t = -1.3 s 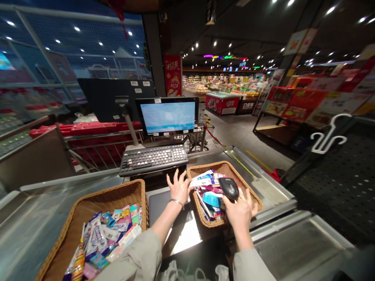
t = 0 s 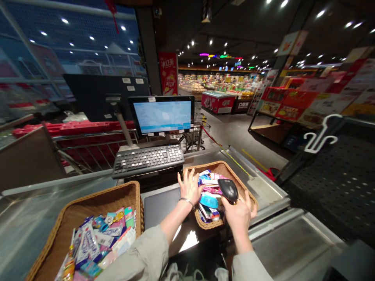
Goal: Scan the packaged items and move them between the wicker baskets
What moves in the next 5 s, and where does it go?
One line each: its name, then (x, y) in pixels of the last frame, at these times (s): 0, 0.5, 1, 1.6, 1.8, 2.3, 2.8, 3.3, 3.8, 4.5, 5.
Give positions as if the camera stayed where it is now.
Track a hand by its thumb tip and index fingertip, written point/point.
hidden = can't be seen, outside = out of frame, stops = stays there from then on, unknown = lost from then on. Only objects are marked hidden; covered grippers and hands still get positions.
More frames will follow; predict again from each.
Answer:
black handheld barcode scanner: (229, 190) (195, 184) (171, 187) (164, 189) (164, 190) (169, 189) stops
colorful light blue toothbrush pack: hidden hidden hidden hidden hidden hidden hidden (115, 221) (117, 225) (118, 225) (118, 234)
left hand: (203, 184)/(199, 174) (173, 187)/(166, 176) (139, 200)/(131, 190) (100, 222)/(96, 211) (95, 227)/(94, 216) (96, 225)/(102, 218) (104, 220)/(105, 221) (116, 219)/(112, 217) (116, 231)/(111, 223) (120, 231)/(117, 223) (117, 243)/(119, 229)
right hand: (223, 195)/(229, 192) (192, 190)/(195, 188) (168, 194)/(172, 190) (161, 198)/(165, 192) (162, 198)/(166, 193) (166, 198)/(170, 195) stops

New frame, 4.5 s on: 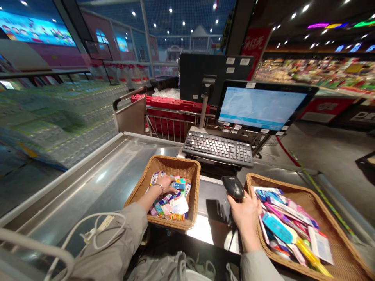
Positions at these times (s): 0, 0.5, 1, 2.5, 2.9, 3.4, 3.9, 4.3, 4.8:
black handheld barcode scanner: (233, 187) (232, 187) (233, 186) (221, 182) (220, 181) (221, 183) (232, 185) (253, 190) (286, 204)
colorful light blue toothbrush pack: (176, 186) (175, 192) (179, 183) (200, 168) (201, 167) (202, 167) (209, 168) (223, 171) (248, 180)
left hand: (177, 191)/(175, 183) (174, 198)/(175, 189) (178, 187)/(179, 180) (200, 174)/(199, 166) (202, 173)/(200, 165) (203, 173)/(201, 165) (209, 173)/(208, 166) (224, 176)/(222, 168) (248, 187)/(247, 176)
right hand: (230, 194)/(234, 191) (229, 194)/(233, 190) (230, 193)/(234, 189) (221, 192)/(221, 189) (221, 192)/(220, 188) (222, 193)/(221, 185) (232, 194)/(231, 188) (250, 198)/(251, 194) (281, 210)/(284, 207)

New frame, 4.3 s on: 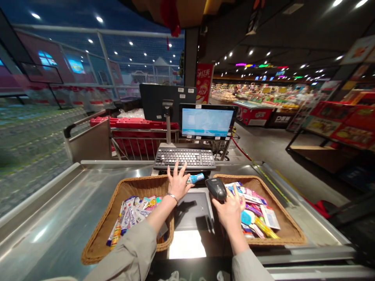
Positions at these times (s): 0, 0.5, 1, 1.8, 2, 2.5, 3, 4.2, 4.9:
black handheld barcode scanner: (216, 189) (239, 193) (264, 202) (283, 213) (281, 212) (256, 194) (215, 185) (196, 189) (198, 190)
colorful light blue toothbrush pack: (193, 180) (213, 182) (231, 188) (245, 190) (242, 182) stops
left hand: (193, 184)/(191, 176) (213, 187)/(211, 178) (228, 193)/(228, 184) (244, 195)/(249, 188) (243, 191)/(247, 183) (218, 186)/(219, 175) (178, 191)/(178, 180) (132, 211)/(137, 205) (133, 208)/(137, 211)
right hand: (215, 197)/(215, 193) (236, 199)/(239, 196) (260, 207)/(264, 206) (277, 219)/(283, 217) (276, 217)/(281, 216) (251, 198)/(255, 200) (211, 191)/(214, 194) (193, 196)/(198, 194) (195, 197)/(200, 195)

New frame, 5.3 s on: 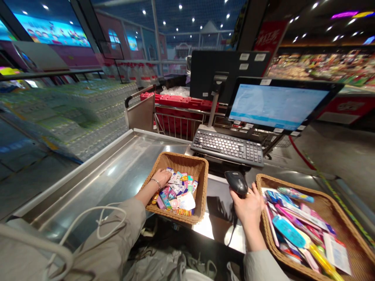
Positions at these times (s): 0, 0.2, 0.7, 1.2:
white and purple pack with orange toothbrush: hidden hidden (171, 175) (181, 175)
left hand: (170, 183)/(170, 178) (170, 185)/(171, 177) (172, 185)/(172, 181) (180, 174)/(180, 171)

